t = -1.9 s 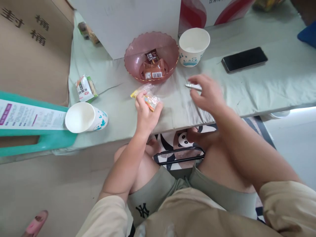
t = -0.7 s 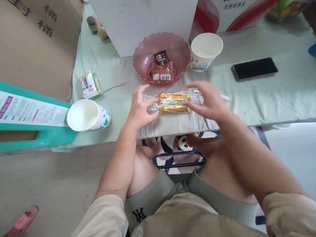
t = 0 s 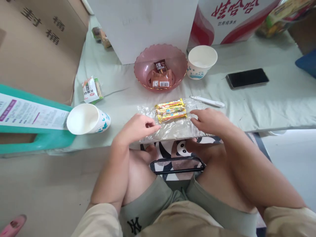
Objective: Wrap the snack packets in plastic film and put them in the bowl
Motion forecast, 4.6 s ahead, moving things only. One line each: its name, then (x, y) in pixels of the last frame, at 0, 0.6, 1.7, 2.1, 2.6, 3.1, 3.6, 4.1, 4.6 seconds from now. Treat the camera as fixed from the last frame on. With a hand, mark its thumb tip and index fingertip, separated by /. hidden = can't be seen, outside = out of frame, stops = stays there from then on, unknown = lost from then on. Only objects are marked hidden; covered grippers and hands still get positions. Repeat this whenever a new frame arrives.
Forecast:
bunch of yellow snack packets: (171, 111) (166, 114) (168, 69) (171, 66) stops
clear plastic film: (171, 120) (167, 122) (160, 115) (154, 114) (169, 114) (170, 113) (176, 109) (173, 110) (169, 108)
left hand: (160, 125)/(154, 132) (152, 105)/(152, 107) (144, 99)/(146, 104) (138, 93)/(141, 104) (139, 91)/(139, 93) (149, 99)/(147, 99) (143, 99)/(139, 103) (145, 102)/(141, 104) (142, 102)/(141, 95)
right hand: (192, 118)/(190, 116) (173, 121)/(163, 106) (157, 61)/(164, 49) (187, 96)/(191, 83) (195, 95)/(202, 96) (193, 105)/(197, 100) (212, 95)/(219, 100) (204, 99)/(205, 98) (199, 103)/(202, 94)

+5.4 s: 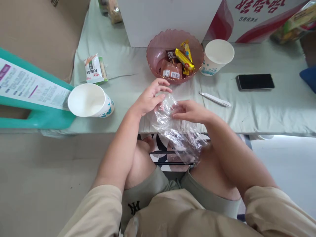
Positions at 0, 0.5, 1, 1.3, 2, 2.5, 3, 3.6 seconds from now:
clear plastic film: (177, 129) (184, 102) (183, 98) (184, 100) (184, 90) (182, 99) (175, 101) (185, 96)
left hand: (165, 96)/(165, 85) (181, 104)/(180, 103) (171, 95)/(173, 95) (171, 99)/(173, 101) (175, 96)/(170, 86) (167, 96)/(170, 92) (162, 98)/(163, 84) (186, 102)/(186, 100)
right hand: (174, 118)/(175, 111) (188, 96)/(191, 97) (193, 97)/(191, 95) (195, 99)/(198, 102) (190, 100)/(196, 99) (197, 98)/(194, 96) (186, 108)/(190, 101) (186, 102)/(188, 102)

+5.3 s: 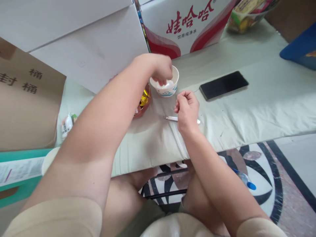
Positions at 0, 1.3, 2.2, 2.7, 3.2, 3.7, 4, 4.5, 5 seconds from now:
white utility knife: (178, 119) (178, 119) (178, 119) (178, 119) (178, 119) (178, 119) (178, 119) (153, 141) (143, 147)
white and green snack packets: (68, 125) (75, 128) (133, 132) (131, 135) (128, 138) (142, 146) (140, 141) (138, 134) (133, 134)
clear plastic film: (68, 125) (75, 128) (130, 131) (131, 134) (129, 137) (142, 144) (141, 139) (138, 130) (133, 131)
right hand: (178, 94)/(180, 98) (82, 141)/(69, 136) (143, 136)/(143, 132) (135, 147)/(140, 139) (136, 154)/(142, 130) (143, 139)/(139, 138) (155, 136)/(150, 132) (151, 138)/(152, 139) (138, 150)/(145, 156)

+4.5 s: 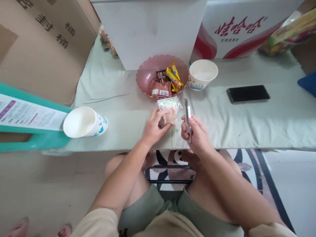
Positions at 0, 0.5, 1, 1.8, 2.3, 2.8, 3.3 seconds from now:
white utility knife: (188, 120) (178, 123) (178, 126) (207, 114) stops
white and green snack packets: (169, 113) (166, 111) (141, 104) (173, 127) (178, 120) (178, 120) (172, 120)
clear plastic film: (169, 109) (166, 108) (139, 103) (169, 120) (172, 124) (177, 134) (177, 136)
left hand: (172, 124)/(169, 114) (171, 124)/(166, 112) (147, 110)/(130, 100) (161, 115)/(154, 103) (153, 126)/(155, 117) (158, 139)/(157, 143) (160, 125)/(157, 126)
right hand: (192, 116)/(186, 119) (175, 124)/(175, 133) (177, 128)/(180, 135) (177, 137)/(175, 133) (196, 127)/(193, 116) (191, 137)/(187, 136) (174, 131)/(168, 115)

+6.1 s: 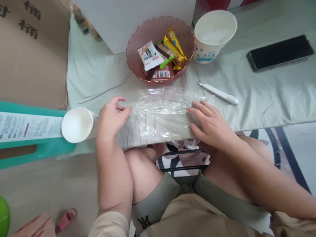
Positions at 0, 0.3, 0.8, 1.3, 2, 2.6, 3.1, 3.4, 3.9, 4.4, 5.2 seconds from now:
clear plastic film: (165, 116) (175, 113) (169, 117) (183, 112) (180, 109) (175, 105) (168, 107) (167, 114) (170, 117) (173, 134) (168, 103)
left hand: (132, 109)/(128, 103) (166, 140)/(172, 123) (155, 122)/(154, 104) (165, 130)/(167, 126) (154, 121)/(145, 100) (126, 99)/(131, 111) (124, 100)/(127, 110) (129, 103)/(131, 111) (146, 104)/(139, 101) (156, 121)/(148, 118) (159, 103)/(161, 99)
right hand: (191, 124)/(185, 112) (196, 127)/(186, 114) (199, 137)/(194, 140) (230, 106)/(231, 105) (222, 103)/(223, 103) (238, 86)/(232, 91) (203, 104)/(213, 88) (198, 112)/(205, 95) (197, 123)/(201, 100) (177, 128)/(178, 104) (183, 100)/(181, 100)

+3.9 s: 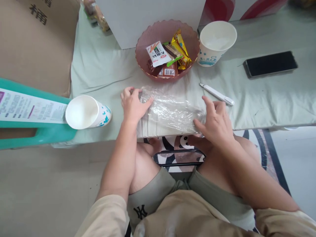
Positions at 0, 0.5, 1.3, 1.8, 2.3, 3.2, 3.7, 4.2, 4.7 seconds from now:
clear plastic film: (171, 112) (175, 126) (172, 98) (180, 96) (175, 99) (176, 101) (180, 105) (177, 94) (184, 92)
left hand: (150, 98)/(143, 95) (161, 112)/(153, 110) (164, 97)/(165, 94) (166, 98)/(166, 99) (153, 90)/(158, 96) (170, 106)/(170, 104) (164, 97)/(164, 97) (158, 94)/(154, 88) (186, 92)/(182, 94)
right hand: (196, 119)/(201, 98) (179, 121)/(181, 99) (186, 97)/(183, 96) (190, 97)/(188, 100) (185, 99)/(185, 103) (182, 96)/(183, 93) (195, 97)/(194, 95) (186, 97)/(191, 88) (186, 93)/(187, 91)

